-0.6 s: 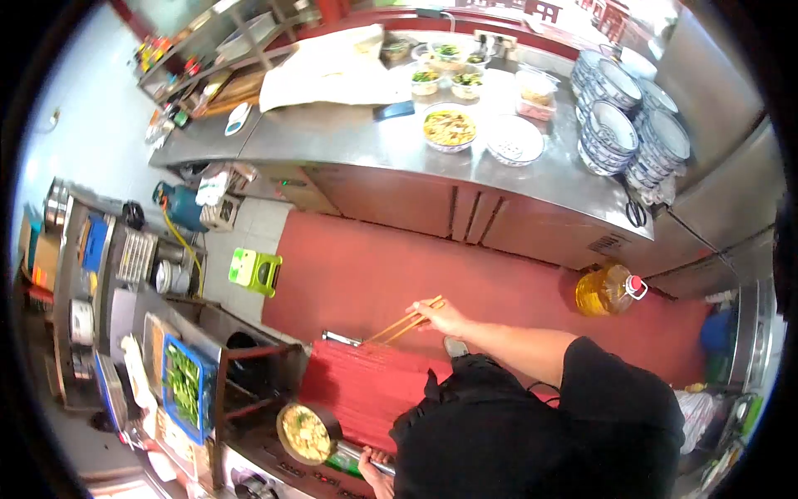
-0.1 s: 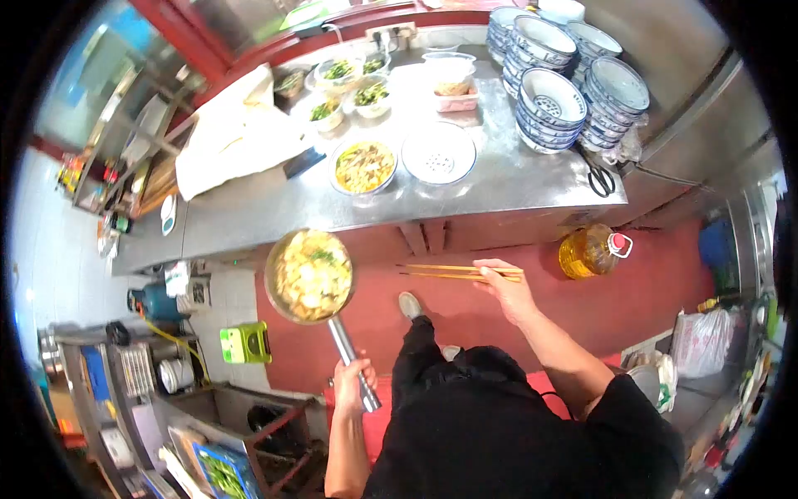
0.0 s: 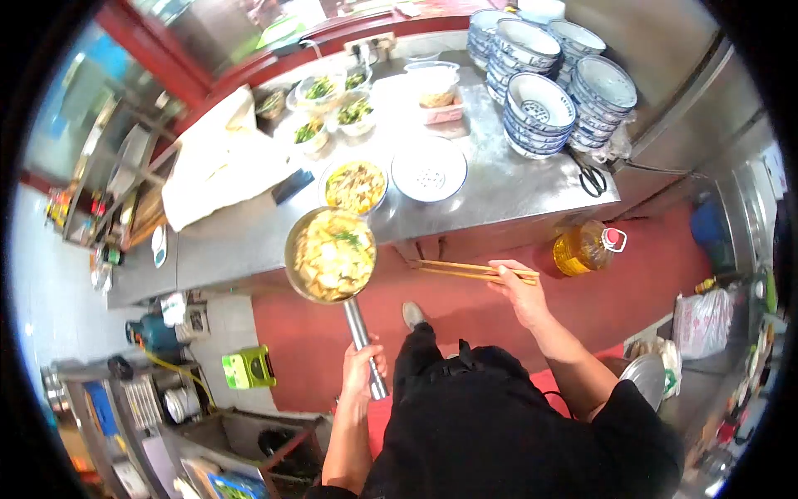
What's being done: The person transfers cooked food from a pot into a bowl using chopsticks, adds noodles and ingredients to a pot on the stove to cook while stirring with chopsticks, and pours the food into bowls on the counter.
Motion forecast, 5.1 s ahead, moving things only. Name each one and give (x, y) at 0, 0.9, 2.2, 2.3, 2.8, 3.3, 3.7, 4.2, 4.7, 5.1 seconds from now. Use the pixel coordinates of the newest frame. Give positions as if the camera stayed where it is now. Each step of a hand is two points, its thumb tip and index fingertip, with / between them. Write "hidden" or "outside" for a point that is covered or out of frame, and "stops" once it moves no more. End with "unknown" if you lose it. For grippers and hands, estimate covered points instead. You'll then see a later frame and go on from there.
steel saucepan with long handle: (330, 254) (412, 154) (409, 142) (405, 137) (403, 132) (358, 136) (348, 145) (337, 154) (317, 211) (304, 345)
pair of wooden chopsticks: (474, 271) (462, 153) (481, 196) (484, 198) (492, 198) (463, 172) (477, 176) (491, 171) (404, 224) (379, 320)
left hand: (379, 347)/(375, 340) (407, 232)/(404, 229) (381, 216)/(375, 207) (381, 213)/(373, 204) (382, 211)/(376, 207) (367, 219)/(361, 217) (363, 227)/(359, 223) (355, 238)/(356, 232) (337, 302)/(340, 291) (368, 409)/(365, 404)
right hand: (501, 269)/(491, 267) (476, 124)/(467, 121) (500, 173)/(493, 169) (504, 174)/(497, 170) (510, 179)/(505, 175) (468, 153)/(463, 150) (486, 153)/(478, 153) (509, 154)/(501, 153) (428, 191)/(413, 195) (377, 291)/(369, 298)

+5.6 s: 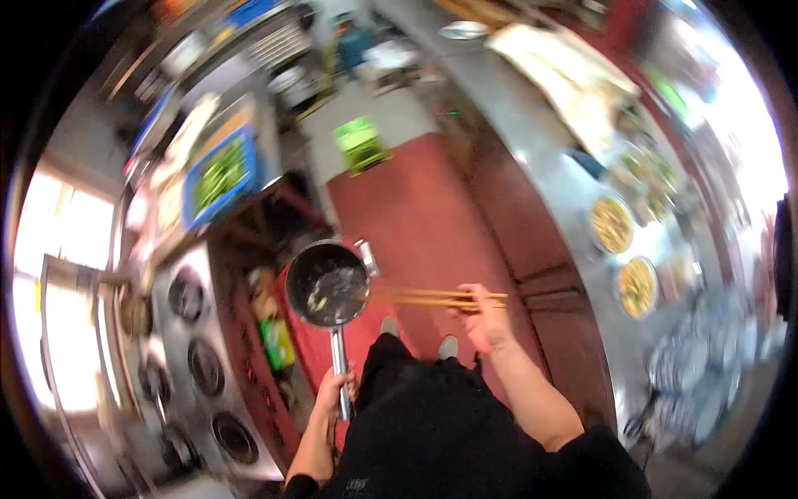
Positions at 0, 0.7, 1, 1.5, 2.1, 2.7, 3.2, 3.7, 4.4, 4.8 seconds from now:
steel saucepan with long handle: (328, 284) (188, 365) (186, 362) hidden hidden hidden hidden hidden hidden hidden
pair of wooden chopsticks: (434, 298) (266, 194) (234, 183) (224, 189) hidden hidden hidden hidden hidden hidden
blue-rimmed white ceramic bowl: (637, 287) (637, 287) (637, 287) (637, 287) (637, 287) (637, 287) (636, 291) (637, 342) (702, 297) (740, 257)
blue-rimmed bowl of noodle soup: (611, 225) (611, 225) (611, 225) (611, 225) (611, 225) (611, 225) (609, 226) (631, 251) (639, 261) (645, 259)
left hand: (351, 375)/(352, 366) (219, 372)/(221, 369) (211, 363)/(212, 359) (260, 349)/(270, 353) (368, 272)/(374, 285) (594, 210)/(588, 220) (596, 205)/(592, 215) (621, 225)/(617, 237) (629, 245)/(625, 256) (629, 227)/(624, 234)
right hand: (477, 288)/(462, 290) (237, 189)/(234, 195) (215, 185)/(219, 190) (391, 380)/(398, 392) (513, 348)/(512, 347) (631, 310)/(629, 310) (625, 313)/(626, 312) (622, 366)/(625, 364) (695, 327)/(692, 321) (738, 273)/(734, 269)

